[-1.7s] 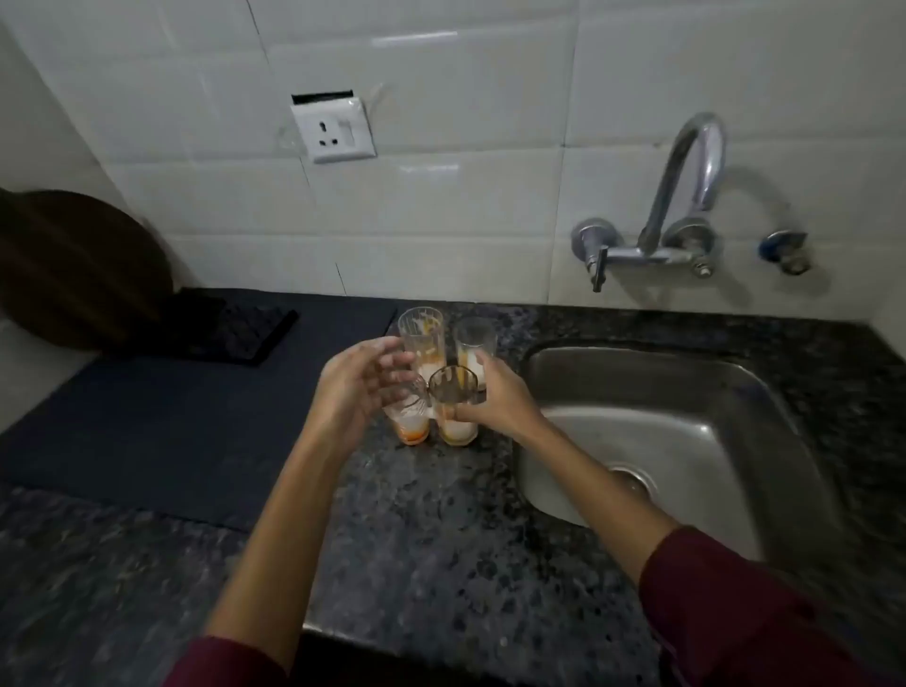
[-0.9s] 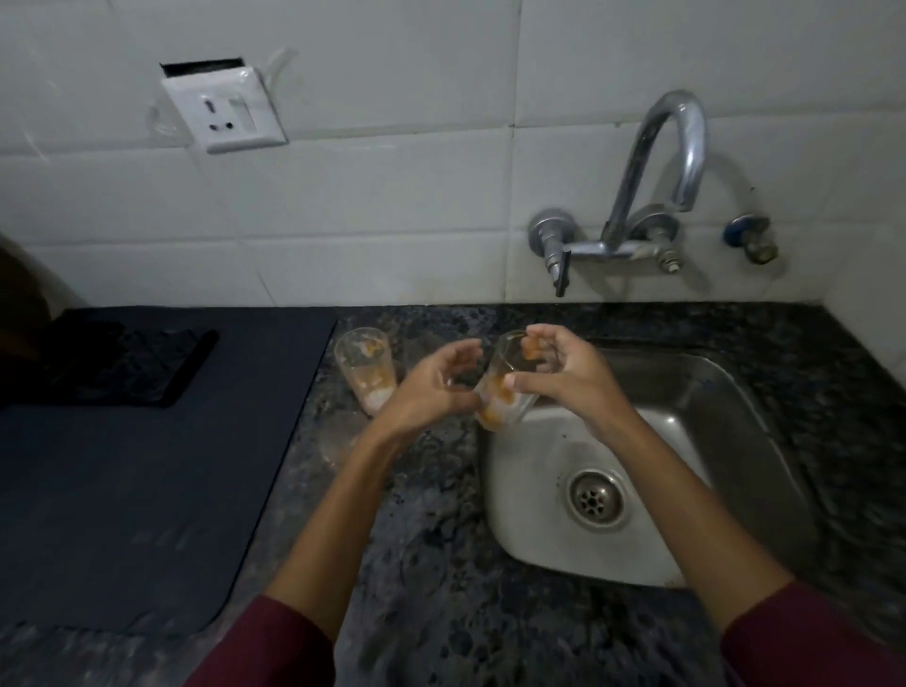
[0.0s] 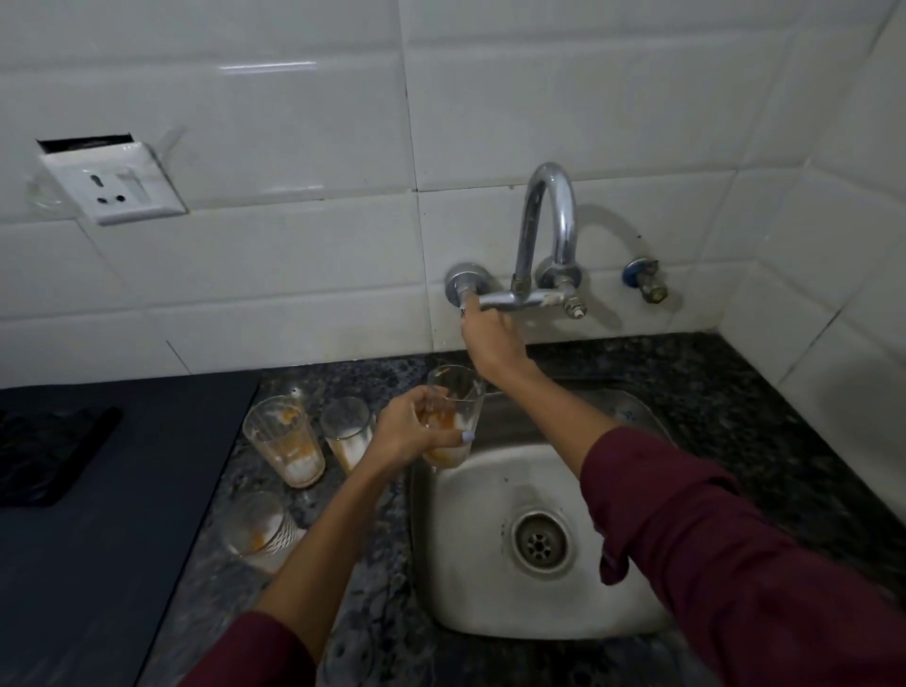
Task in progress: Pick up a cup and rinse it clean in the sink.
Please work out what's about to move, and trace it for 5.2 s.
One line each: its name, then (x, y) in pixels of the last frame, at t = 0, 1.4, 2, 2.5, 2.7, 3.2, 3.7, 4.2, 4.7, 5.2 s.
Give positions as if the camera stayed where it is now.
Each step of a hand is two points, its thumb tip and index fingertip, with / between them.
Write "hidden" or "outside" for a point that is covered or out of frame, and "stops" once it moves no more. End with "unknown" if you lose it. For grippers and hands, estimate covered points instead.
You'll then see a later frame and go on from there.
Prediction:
clear drinking glass: (450, 416) (519, 412) (514, 415) (506, 412) (504, 421) (505, 433) (502, 434) (508, 455) (492, 521) (524, 482)
metal tap handle: (470, 306) (471, 326) stops
left hand: (470, 437)/(449, 399) (509, 387)/(530, 396) (498, 385)/(499, 384) (493, 380)/(501, 390) (498, 389)/(498, 399) (502, 395)/(499, 406) (494, 400)/(501, 408) (497, 431)/(507, 450) (512, 477)/(531, 512) (540, 468)/(551, 481)
right hand: (469, 313)/(471, 290) (525, 430)/(520, 421) (510, 437)/(488, 408) (510, 448)/(476, 415) (532, 442)/(516, 426) (535, 455)/(510, 432) (522, 457)/(498, 435) (520, 487)/(501, 466) (514, 497)/(514, 490) (541, 450)/(535, 452)

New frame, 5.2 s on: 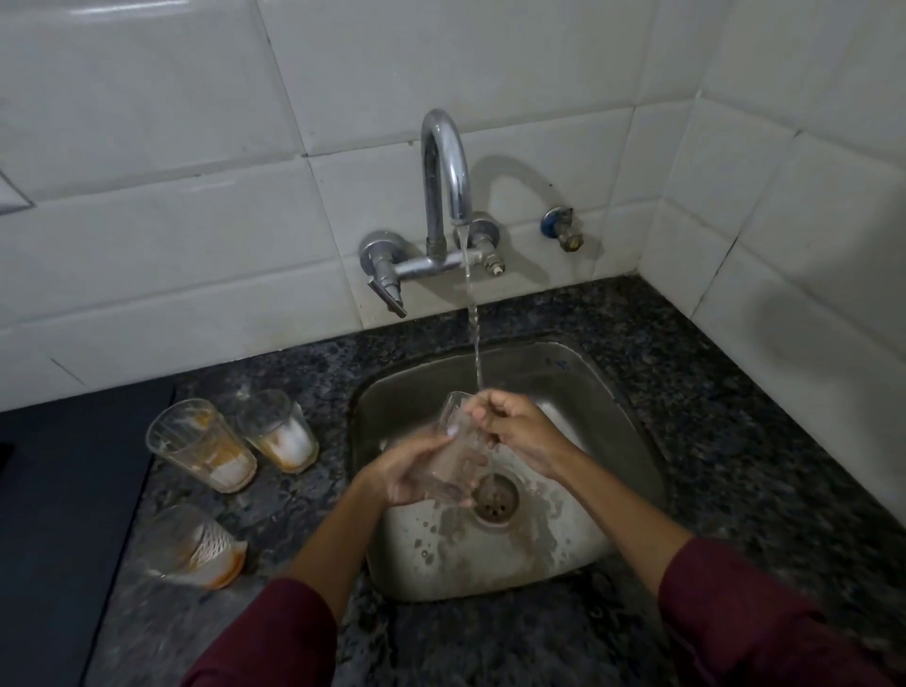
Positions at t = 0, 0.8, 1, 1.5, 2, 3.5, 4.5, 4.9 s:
clear drinking glass: (457, 446) (467, 425) (473, 408) (471, 420) (470, 427) (476, 491) (480, 400) (481, 404)
left hand: (468, 430)/(486, 441) (491, 440)/(483, 401) (501, 435)/(469, 382) (501, 435)/(475, 392) (501, 436)/(479, 396) (502, 439)/(482, 447) (455, 377)/(468, 380) (467, 382)/(468, 376)
right hand: (472, 413)/(465, 415) (481, 374)/(471, 395) (481, 385)/(470, 396) (480, 382)/(468, 399) (484, 380)/(472, 398) (497, 429)/(484, 423) (474, 446)/(474, 366) (474, 447)/(461, 374)

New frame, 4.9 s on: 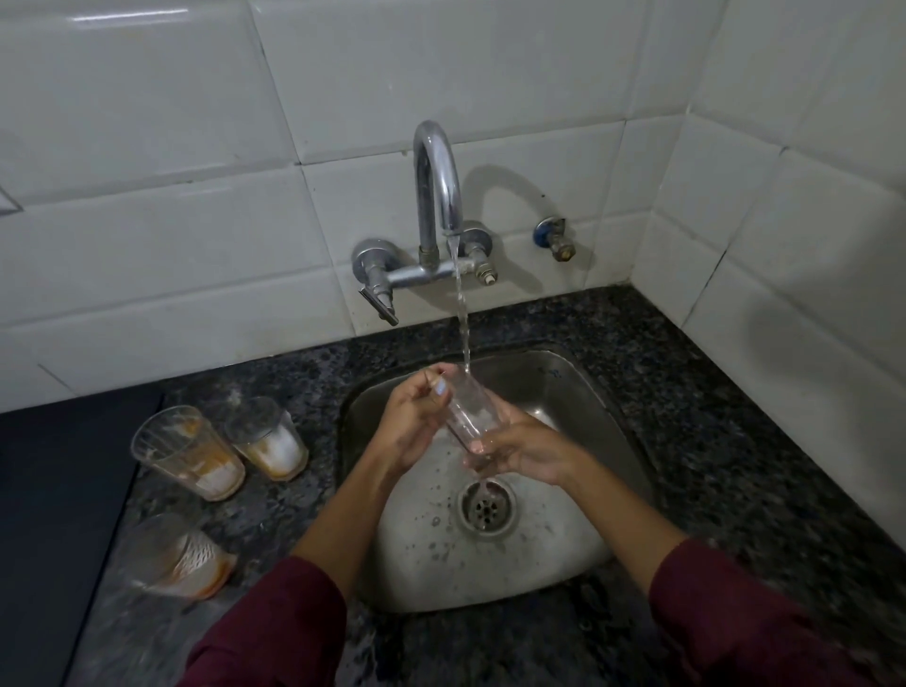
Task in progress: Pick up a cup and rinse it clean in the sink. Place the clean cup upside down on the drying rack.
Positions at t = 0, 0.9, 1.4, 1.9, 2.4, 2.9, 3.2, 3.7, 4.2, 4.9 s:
clear drinking glass: (471, 414) (467, 434) (497, 416) (503, 420) (479, 451) (406, 412) (98, 371) outside outside outside
metal tap handle: (378, 305) (378, 305) (378, 305) (380, 286) (381, 304) stops
left hand: (457, 391)/(458, 385) (487, 455)/(463, 367) (447, 367)/(404, 355) (389, 308)/(374, 294) (506, 496)/(478, 421) (420, 448)/(390, 391) (53, 452)/(38, 421) outside outside (154, 611)/(150, 515)
right hand: (464, 457)/(451, 383) (441, 475)/(436, 421) (502, 450)/(488, 398) (510, 441)/(506, 385) (479, 475)/(460, 388) (379, 431)/(401, 384) (54, 398)/(100, 339) outside outside (183, 443)/(180, 424)

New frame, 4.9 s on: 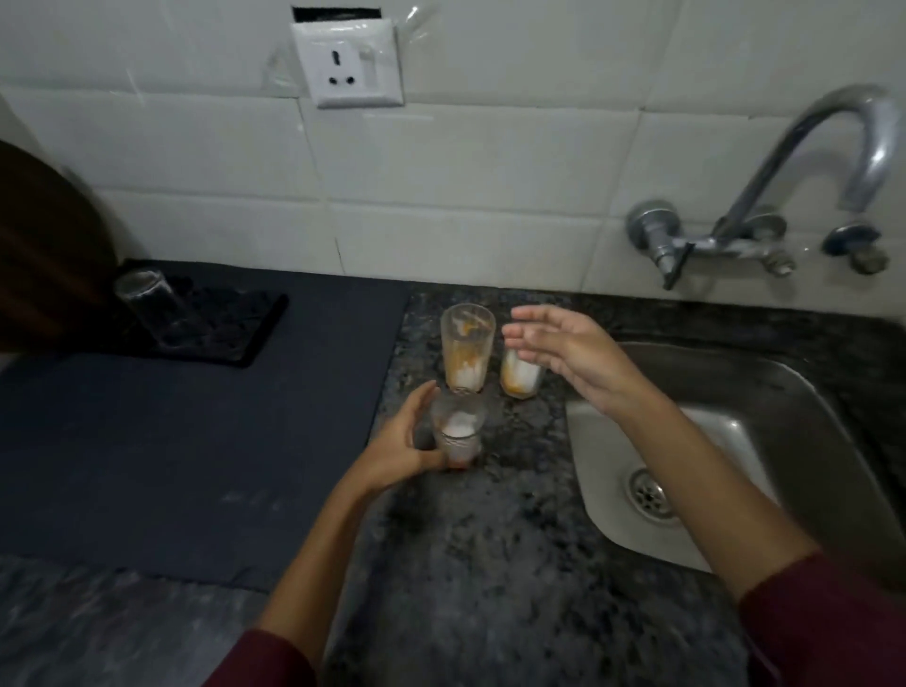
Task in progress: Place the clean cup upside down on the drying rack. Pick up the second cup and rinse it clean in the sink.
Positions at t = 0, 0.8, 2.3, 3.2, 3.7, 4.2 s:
textured drinking glass: (457, 429) (613, 375) (726, 361) (697, 359) (704, 363) (691, 366)
left hand: (464, 459)/(437, 385) (629, 400)/(608, 351) (713, 341)/(701, 344) (685, 323)/(689, 339) (693, 331)/(700, 337) (680, 337)/(688, 345)
right hand: (522, 334)/(511, 318) (682, 330)/(669, 312) (743, 354)/(729, 347) (705, 368)/(680, 349) (708, 396)/(672, 357) (714, 408)/(667, 371)

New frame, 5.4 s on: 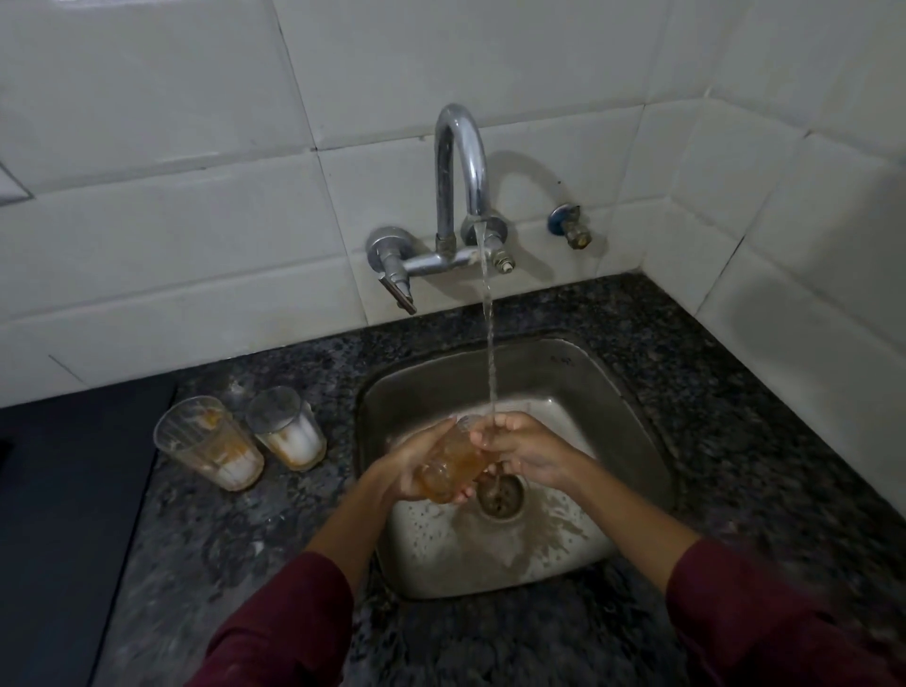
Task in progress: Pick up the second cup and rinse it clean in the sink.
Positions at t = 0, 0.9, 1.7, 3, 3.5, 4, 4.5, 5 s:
textured drinking glass: (456, 460) (477, 410) (472, 377) (468, 391) (463, 406) (473, 442) (490, 406) (499, 380)
left hand: (459, 416)/(488, 457) (504, 426)/(485, 373) (503, 389)/(476, 350) (493, 394)/(471, 356) (493, 404)/(474, 359) (509, 421)/(506, 432) (466, 364)/(481, 377) (477, 361)/(488, 363)
right hand: (467, 440)/(467, 435) (489, 373)/(477, 390) (489, 356)/(470, 365) (485, 353)/(470, 363) (477, 361)/(467, 375) (492, 401)/(482, 396) (467, 437)/(498, 367) (487, 423)/(493, 340)

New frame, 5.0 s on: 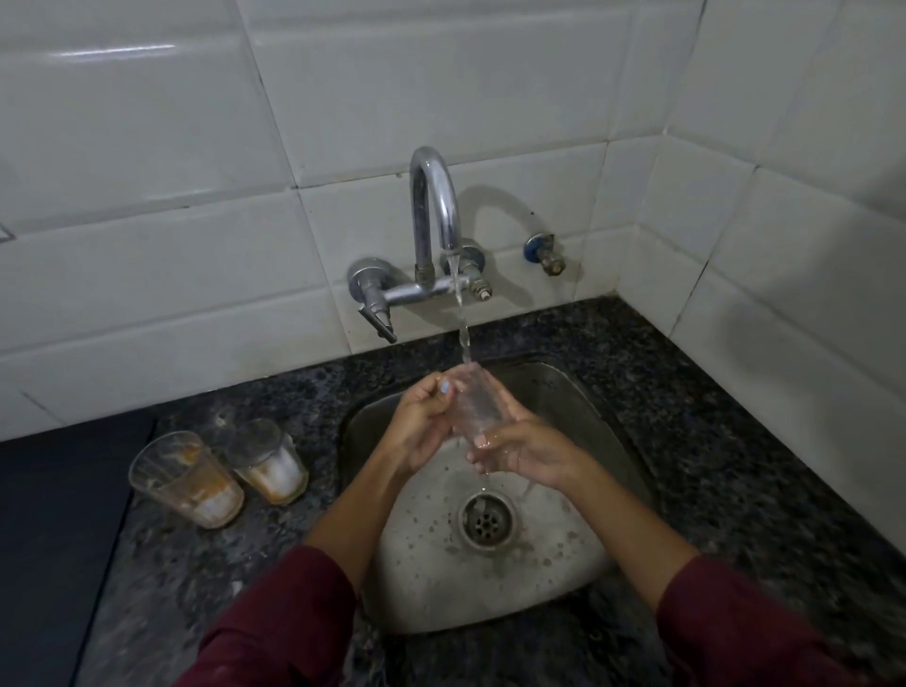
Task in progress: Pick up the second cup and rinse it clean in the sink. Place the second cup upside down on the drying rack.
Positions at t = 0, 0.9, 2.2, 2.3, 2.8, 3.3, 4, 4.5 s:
textured drinking glass: (478, 407) (471, 428) (505, 445) (507, 450) (465, 442) (313, 404) outside outside
left hand: (457, 388)/(466, 390) (493, 448)/(463, 359) (388, 360)/(376, 348) (410, 407)/(401, 396) (488, 482)/(459, 427) (276, 454)/(252, 400) outside outside
right hand: (467, 450)/(471, 367) (451, 443)/(448, 418) (505, 459)/(492, 398) (503, 466)/(484, 392) (454, 469)/(465, 409) (286, 417)/(320, 383) outside outside

